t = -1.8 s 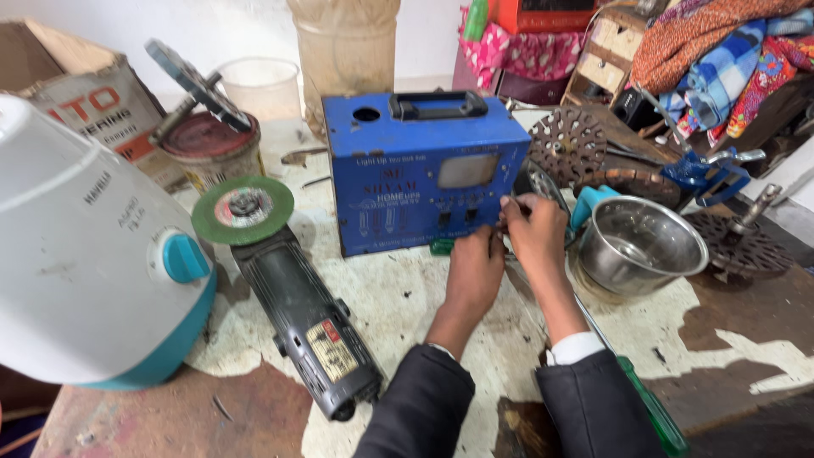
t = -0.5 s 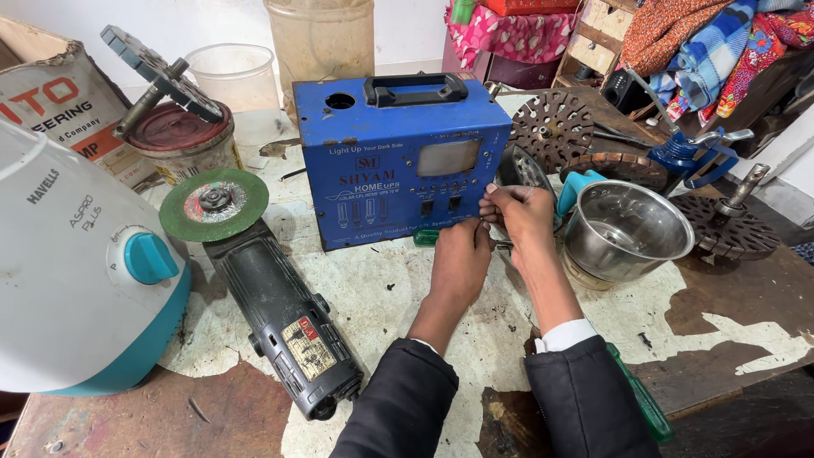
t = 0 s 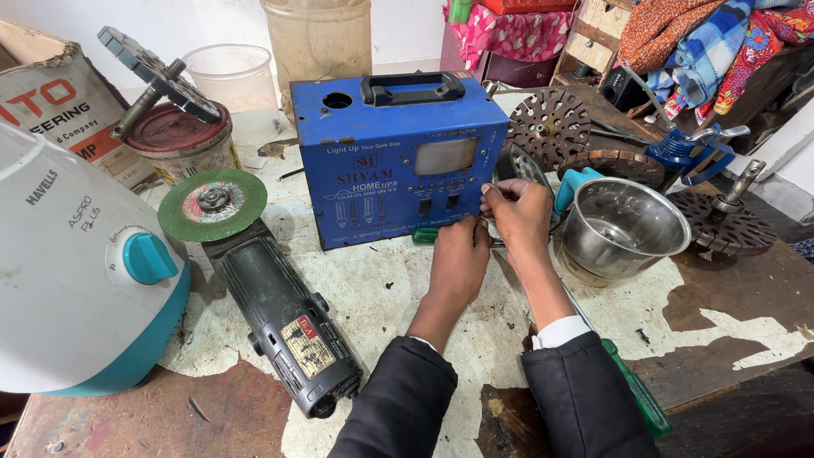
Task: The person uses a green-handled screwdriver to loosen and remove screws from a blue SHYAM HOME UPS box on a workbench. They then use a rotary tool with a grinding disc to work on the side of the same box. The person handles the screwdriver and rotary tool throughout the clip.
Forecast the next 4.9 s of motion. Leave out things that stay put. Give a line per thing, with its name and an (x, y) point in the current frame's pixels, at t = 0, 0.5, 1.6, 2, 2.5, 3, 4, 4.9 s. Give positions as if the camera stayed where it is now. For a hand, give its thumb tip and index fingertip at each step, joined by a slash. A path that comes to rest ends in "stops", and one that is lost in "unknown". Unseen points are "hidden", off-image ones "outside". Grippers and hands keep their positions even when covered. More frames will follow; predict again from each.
short green-handled screwdriver: (430, 235) (430, 235) (567, 186) (517, 247) (538, 255) (544, 260) (543, 254) (538, 255)
left hand: (483, 223)/(484, 235) (478, 221)/(477, 204) (459, 213)/(468, 191) (461, 220)/(477, 187) (460, 214)/(476, 186) (462, 210)/(477, 185) stops
right hand: (486, 188)/(485, 192) (504, 213)/(498, 208) (587, 174)/(615, 175) (517, 257)/(529, 246) (547, 268)/(547, 253) (556, 270)/(551, 259) (547, 271)/(557, 248) (559, 263)/(549, 256)

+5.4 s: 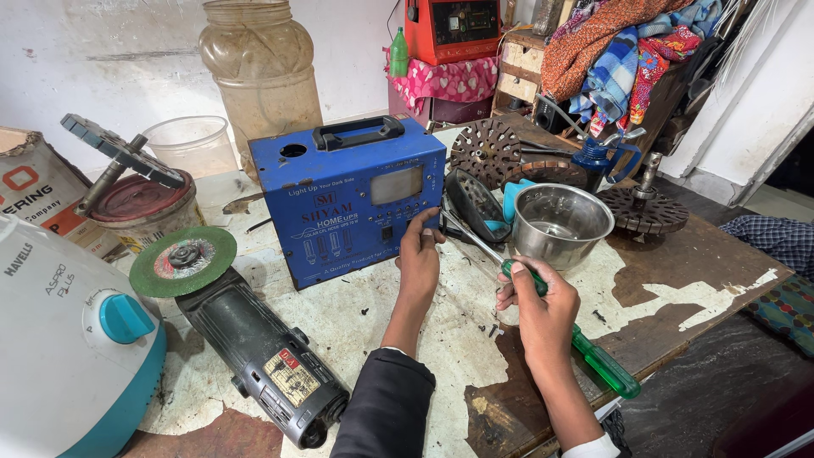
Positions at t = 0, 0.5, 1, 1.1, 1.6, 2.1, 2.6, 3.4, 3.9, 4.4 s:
short green-handled screwdriver: (500, 261) (501, 259) (500, 260) (496, 259) (504, 265) (491, 296) stops
left hand: (427, 231)/(436, 211) (427, 230)/(436, 213) (424, 230)/(434, 210) (426, 231)/(435, 210) (428, 233)/(433, 216) (417, 237)/(427, 226) (414, 233)/(422, 226) stops
right hand: (517, 267)/(510, 260) (506, 273)/(510, 254) (509, 278)/(508, 270) (508, 280)/(505, 271) (510, 277)/(516, 265) (462, 227)/(464, 230) (441, 211)/(445, 222) (443, 207)/(439, 222) stops

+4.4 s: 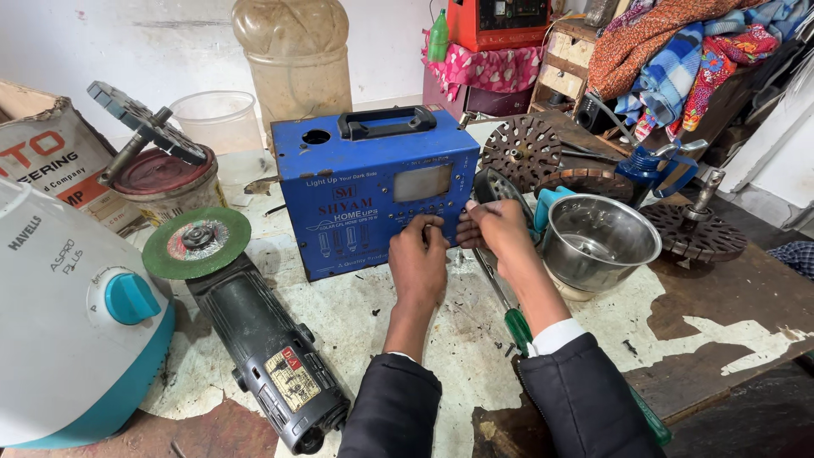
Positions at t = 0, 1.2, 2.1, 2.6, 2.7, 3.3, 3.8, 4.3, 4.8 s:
right hand: (466, 204)/(460, 219) (467, 209)/(466, 215) (465, 207)/(464, 226) (465, 211)/(471, 213) (466, 214)/(471, 210) (463, 208)/(466, 219) (457, 211)/(471, 230) (474, 217)/(479, 215) (469, 208)/(458, 220)

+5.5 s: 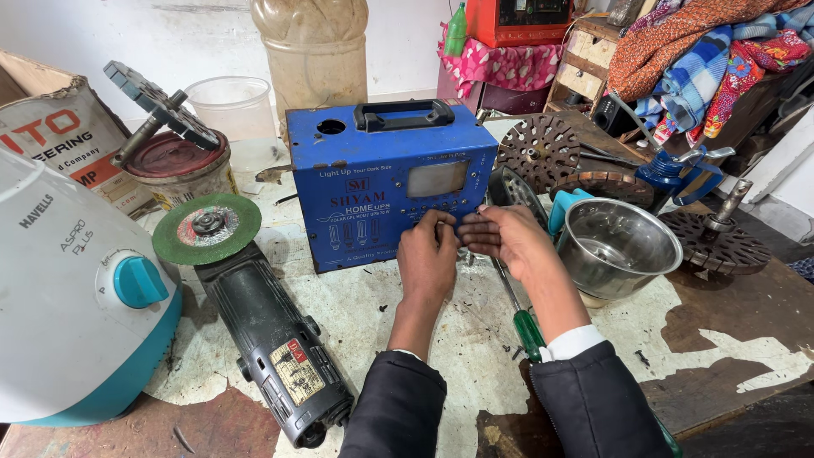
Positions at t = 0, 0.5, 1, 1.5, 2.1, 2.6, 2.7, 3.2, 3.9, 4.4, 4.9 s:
long green-handled screwdriver: (665, 429) (665, 429) (665, 429) (665, 429) (665, 429) (665, 429) (665, 429) (665, 429) (596, 392) hidden outside
left hand: (445, 224)/(452, 223) (446, 223)/(452, 223) (445, 225)/(452, 223) (446, 223)/(452, 223) (444, 223)/(452, 224) (445, 224)/(453, 223) (445, 223)/(453, 222) (443, 224)/(451, 221) (447, 281)/(453, 267) (414, 261)/(430, 258) (375, 277)/(370, 254)
right hand: (483, 206)/(470, 219) (469, 214)/(475, 218) (485, 208)/(473, 218) (485, 209)/(475, 214) (468, 213)/(475, 219) (482, 215)/(486, 214) (479, 219)/(483, 219) (497, 201)/(501, 193) (559, 343)/(573, 324) (427, 371)/(419, 380) (391, 345)/(377, 357)

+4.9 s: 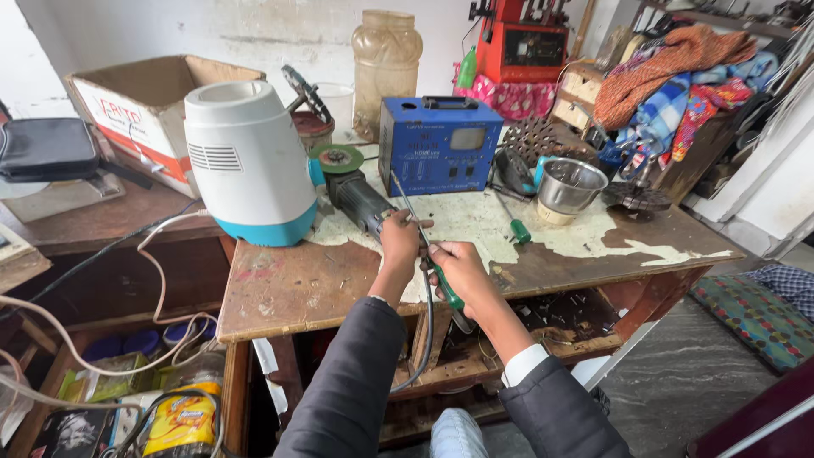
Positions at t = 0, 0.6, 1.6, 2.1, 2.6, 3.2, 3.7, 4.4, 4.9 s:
left hand: (413, 220)/(408, 208) (413, 221)/(409, 210) (418, 218)/(418, 221) (413, 210)/(423, 219) (415, 211)/(421, 215) (409, 208)/(414, 211) (414, 202)/(408, 201) (400, 199)/(397, 190) (403, 194)/(396, 182)
right hand: (430, 248)/(419, 258) (428, 251)/(420, 265) (416, 254)/(425, 253) (417, 238)/(418, 239) (423, 223)/(418, 231) (411, 226)/(414, 234) (415, 234)/(423, 234) (409, 226)/(410, 233) (411, 227)/(424, 230)

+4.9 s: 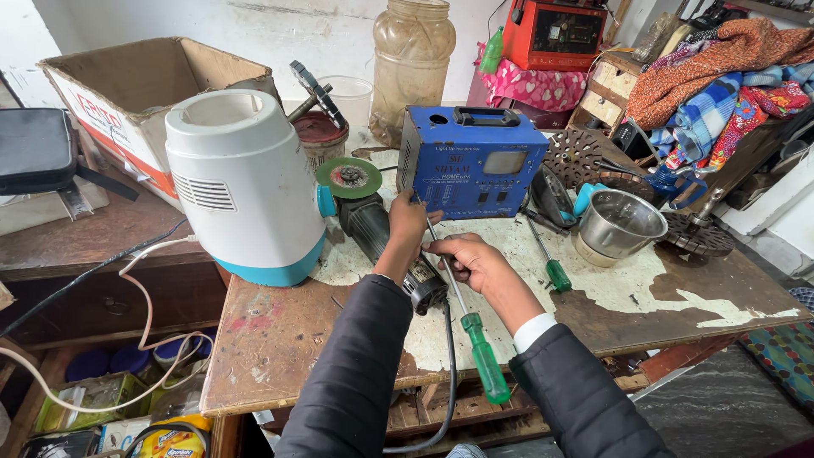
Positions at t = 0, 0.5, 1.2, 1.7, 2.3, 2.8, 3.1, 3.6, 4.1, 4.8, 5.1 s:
long green-handled screwdriver: (454, 285) (445, 275) (497, 283) (523, 283) (537, 279) stops
left hand: (419, 204)/(412, 188) (421, 209)/(412, 190) (412, 204)/(405, 185) (413, 208)/(411, 192) (417, 207)/(414, 193) (415, 194)/(415, 194) (412, 188)/(422, 186) (414, 183)/(425, 184) (410, 177)/(428, 184) (406, 176)/(422, 193) (410, 174)/(427, 201)
right hand: (428, 247)/(441, 250) (439, 234)/(432, 243) (480, 262)/(483, 262) (487, 262)/(479, 255) (423, 209)/(422, 200) (419, 198)/(423, 196) (418, 202)/(422, 195) (421, 202)/(426, 201) (423, 198)/(428, 195) (418, 200)/(419, 190) (424, 199)/(425, 189)

